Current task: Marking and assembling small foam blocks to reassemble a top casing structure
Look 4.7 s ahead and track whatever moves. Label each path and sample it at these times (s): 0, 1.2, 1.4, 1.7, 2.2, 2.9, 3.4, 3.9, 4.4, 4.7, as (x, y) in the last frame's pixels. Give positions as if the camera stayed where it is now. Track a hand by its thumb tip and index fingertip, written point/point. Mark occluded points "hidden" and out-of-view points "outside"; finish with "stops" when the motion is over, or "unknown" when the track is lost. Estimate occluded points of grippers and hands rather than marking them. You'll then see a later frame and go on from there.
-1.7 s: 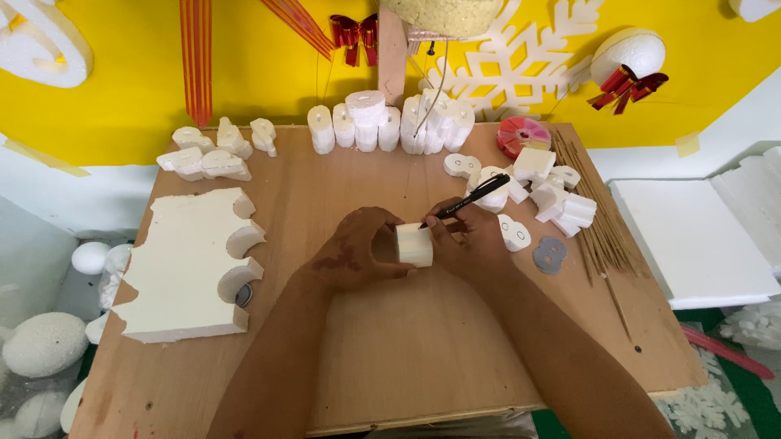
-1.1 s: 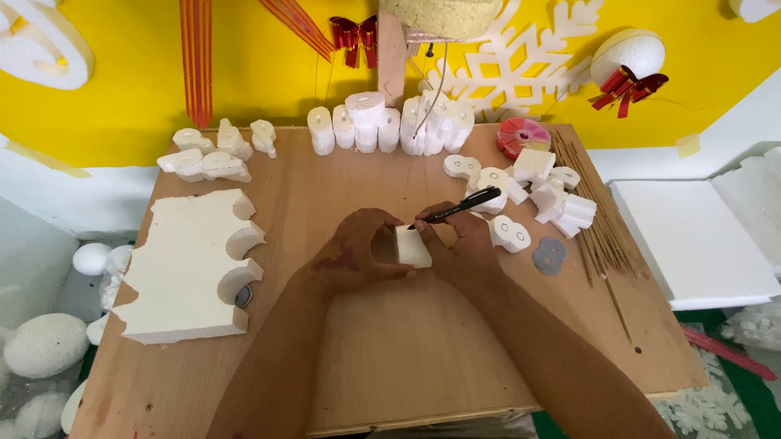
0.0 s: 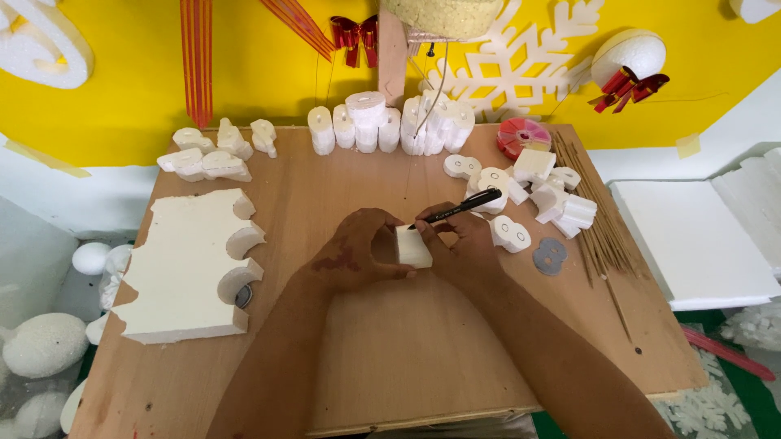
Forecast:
black marker pen: (460, 206) (459, 208) (494, 194) (561, 172) (547, 191) (545, 250) stops
small white foam block with pen marks: (412, 246) (413, 247) (414, 246) (413, 246) (413, 245) (410, 243) (408, 224) (404, 216) stops
left hand: (408, 272)/(401, 227) (409, 272)/(403, 227) (409, 270)/(402, 227) (406, 274)/(399, 228) (407, 271)/(400, 225) (405, 272)/(398, 223) (401, 250)/(391, 207) (391, 237)/(387, 200) (387, 231)/(386, 198) (388, 231)/(385, 197)
right hand: (417, 224)/(418, 223) (420, 224)/(419, 225) (456, 202)/(444, 209) (520, 187)/(520, 167) (544, 215)/(543, 199) (519, 214)/(521, 206) (419, 247)/(424, 220) (422, 236)/(422, 211) stops

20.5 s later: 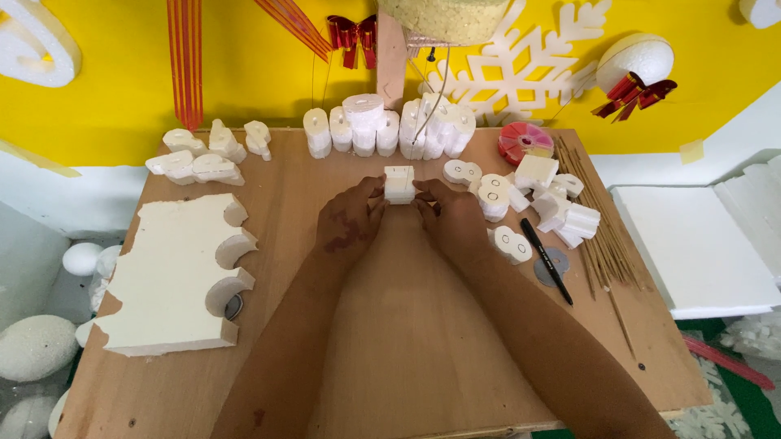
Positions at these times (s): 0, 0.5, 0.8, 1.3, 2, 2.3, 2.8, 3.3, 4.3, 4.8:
small white foam block with pen marks: (399, 184) (399, 183) (398, 183) (399, 181) (398, 180) (398, 180) (394, 178) (375, 176) (397, 232) (402, 225)
plain figure-eight foam slice: hidden hidden hidden hidden hidden hidden (411, 176) (431, 182) stops
left hand: (382, 202)/(382, 185) (381, 200)/(383, 184) (381, 198)/(383, 182) (382, 198)/(383, 183) (382, 196)/(383, 181) (384, 195)/(384, 180) (381, 193)/(385, 171) (362, 198)/(362, 176) (381, 250)/(388, 241) (385, 249)/(392, 226)
right hand: (424, 200)/(418, 184) (424, 200)/(418, 183) (423, 200)/(417, 183) (422, 199)/(416, 183) (422, 197)/(416, 179) (422, 197)/(414, 178) (423, 199)/(414, 178) (449, 198)/(442, 179) (418, 257)/(406, 225) (421, 246)/(412, 224)

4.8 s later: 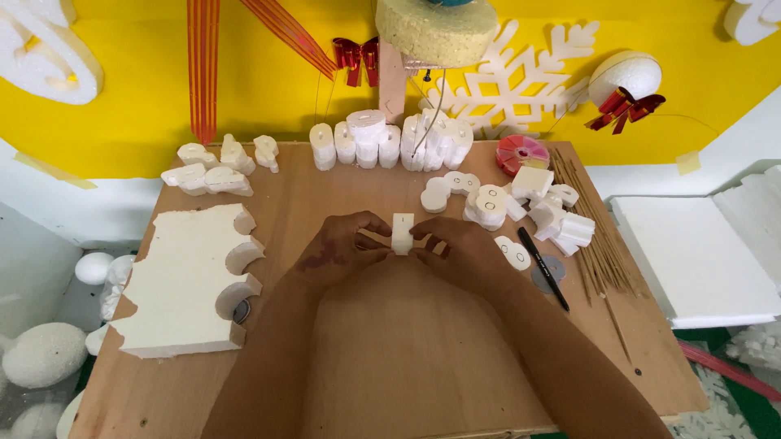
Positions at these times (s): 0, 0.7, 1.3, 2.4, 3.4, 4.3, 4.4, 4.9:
small white foam block with pen marks: (403, 233) (408, 228) (408, 225) (408, 223) stops
left hand: (386, 256)/(393, 233) (394, 249)/(399, 228) (392, 246)/(396, 226) (392, 243)/(397, 223) stops
right hand: (422, 253)/(412, 232) (425, 248)/(419, 227) (428, 248)/(421, 228) (425, 244)/(420, 226) (427, 241)/(422, 224) stops

